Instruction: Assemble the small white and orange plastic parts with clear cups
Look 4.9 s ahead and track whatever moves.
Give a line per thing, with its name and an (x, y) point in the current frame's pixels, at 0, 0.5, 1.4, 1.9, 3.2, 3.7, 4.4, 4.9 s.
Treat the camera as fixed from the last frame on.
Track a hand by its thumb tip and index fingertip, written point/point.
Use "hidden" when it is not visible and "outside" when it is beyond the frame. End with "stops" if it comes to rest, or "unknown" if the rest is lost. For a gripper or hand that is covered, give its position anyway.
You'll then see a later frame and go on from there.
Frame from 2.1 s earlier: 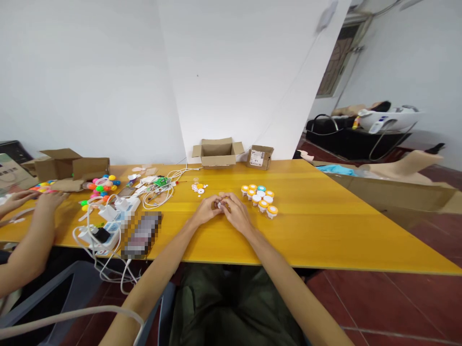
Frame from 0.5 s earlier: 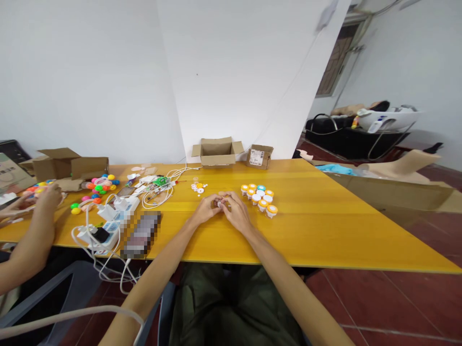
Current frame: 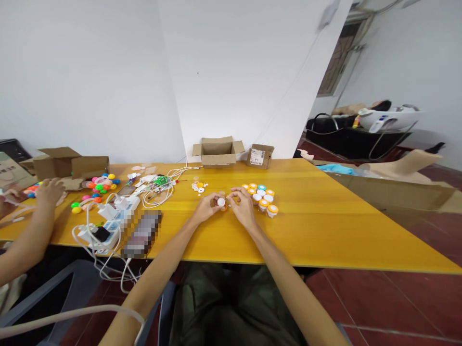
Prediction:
right hand: (228, 197)/(226, 200) (229, 204)/(228, 207) (226, 200)/(223, 203) (224, 203)/(218, 205) (219, 201)/(219, 202) (217, 202)/(219, 202) (220, 197)/(223, 196) (223, 197)/(225, 195)

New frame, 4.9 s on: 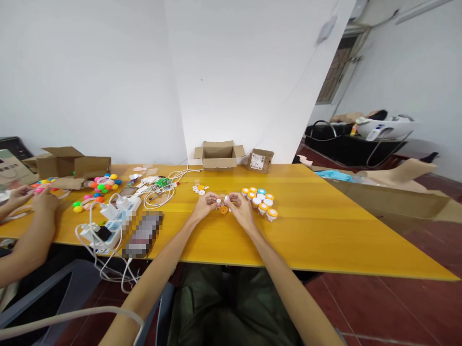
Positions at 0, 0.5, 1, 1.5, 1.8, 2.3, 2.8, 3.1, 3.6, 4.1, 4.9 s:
white plastic disc: (227, 200) (225, 208) (220, 216) stops
small white plastic piece: (219, 201) (215, 200) (214, 199) (219, 202) (224, 205) (228, 208) (229, 210) (233, 211) (233, 212) (231, 213) hidden
left hand: (224, 205)/(218, 201) (218, 201)/(214, 199) (217, 201)/(213, 199) (223, 204)/(220, 202) (228, 208)/(224, 206) (231, 208)/(232, 211) (229, 211)/(229, 214) (230, 210)/(230, 215) (228, 213)/(229, 218) (228, 211)/(230, 206) (230, 204)/(231, 202)
right hand: (224, 199)/(225, 198) (223, 210)/(222, 207) (220, 218)/(218, 220) (226, 208)/(221, 205) (225, 207)/(222, 207) (228, 207)/(227, 209) (230, 210)/(225, 209) (234, 211)/(229, 211) (233, 212)/(228, 213) (233, 212)/(227, 213) (238, 206)/(234, 207)

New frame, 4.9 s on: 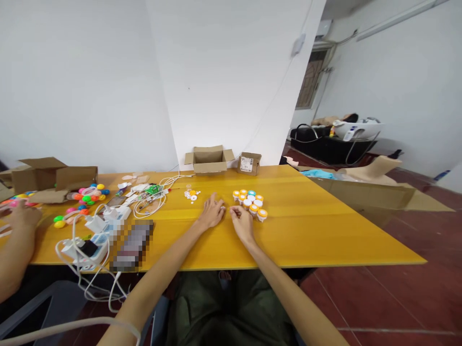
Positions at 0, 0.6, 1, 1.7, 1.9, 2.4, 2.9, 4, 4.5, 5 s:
left hand: (223, 208)/(223, 206) (220, 195)/(219, 195) (220, 191)/(218, 189) (216, 187)/(215, 181) (212, 184)/(211, 180) (209, 184)/(210, 181) unknown
right hand: (230, 210)/(227, 211) (227, 216)/(221, 215) (213, 227)/(212, 217) (209, 208)/(213, 200) (212, 209)/(216, 199) (212, 207)/(215, 199) (218, 201)/(214, 189) (212, 201)/(217, 193) (211, 202)/(217, 193) (210, 202)/(213, 194)

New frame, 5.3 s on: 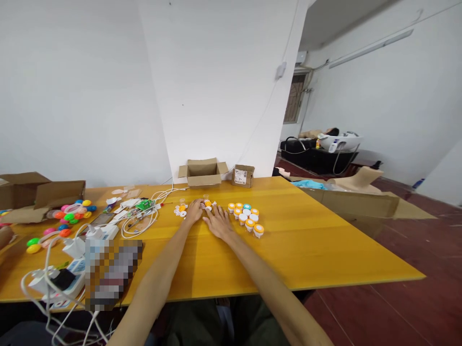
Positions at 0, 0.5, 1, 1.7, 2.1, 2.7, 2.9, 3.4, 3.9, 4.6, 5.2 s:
left hand: (200, 206)/(205, 202) (201, 206)/(204, 202) (201, 204)/(203, 206) (198, 211)/(203, 207) (194, 222)/(197, 221) (196, 215)/(195, 215) (196, 216)/(196, 216) (197, 218)/(200, 219) (197, 218)/(200, 219) (193, 211)/(187, 204) (193, 209)/(190, 205)
right hand: (203, 218)/(204, 210) (204, 216)/(206, 207) (207, 221)/(210, 212) (206, 220)/(210, 212) (207, 221)/(210, 212) (207, 222)/(209, 214) (208, 222)/(208, 213) (229, 210)/(226, 208) (239, 212)/(238, 210) (244, 213)/(242, 210) (235, 213)/(232, 211)

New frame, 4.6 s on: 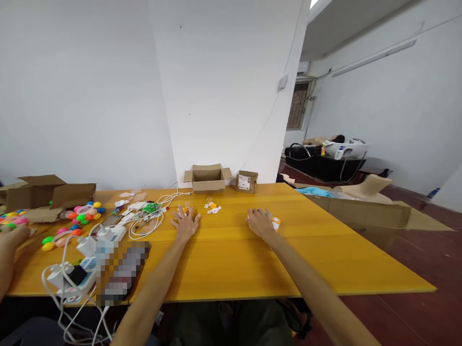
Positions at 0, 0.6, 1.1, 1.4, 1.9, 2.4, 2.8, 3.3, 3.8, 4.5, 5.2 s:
clear cup toy with orange and white lid: hidden (240, 217) (212, 227) stops
left hand: (197, 215)/(192, 208) (197, 213)/(194, 209) (201, 213)/(203, 212) (215, 227)/(215, 227) (213, 222)/(213, 227) (216, 229)/(213, 225) (217, 232)/(214, 226) stops
right hand: (249, 218)/(246, 216) (239, 218)/(236, 216) (211, 233)/(209, 227) (212, 231)/(210, 229) (209, 229)/(213, 227) (214, 225)/(213, 222) (213, 228)/(213, 225) (212, 225)/(213, 225) (212, 226)/(213, 225) (211, 227)/(212, 222) (213, 227)/(213, 219)

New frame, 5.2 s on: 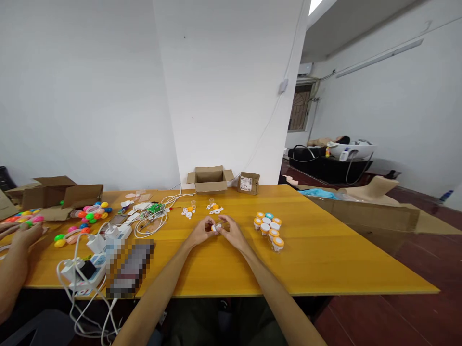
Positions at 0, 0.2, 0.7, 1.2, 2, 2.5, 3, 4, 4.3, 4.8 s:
right hand: (215, 227)/(215, 220) (215, 226)/(215, 225) (216, 226)/(216, 223) (217, 227)/(215, 222) (216, 228)/(215, 224) (216, 228)/(214, 223) (217, 226)/(216, 221) (219, 222)/(217, 218) (223, 218)/(220, 215) (225, 224)/(224, 221)

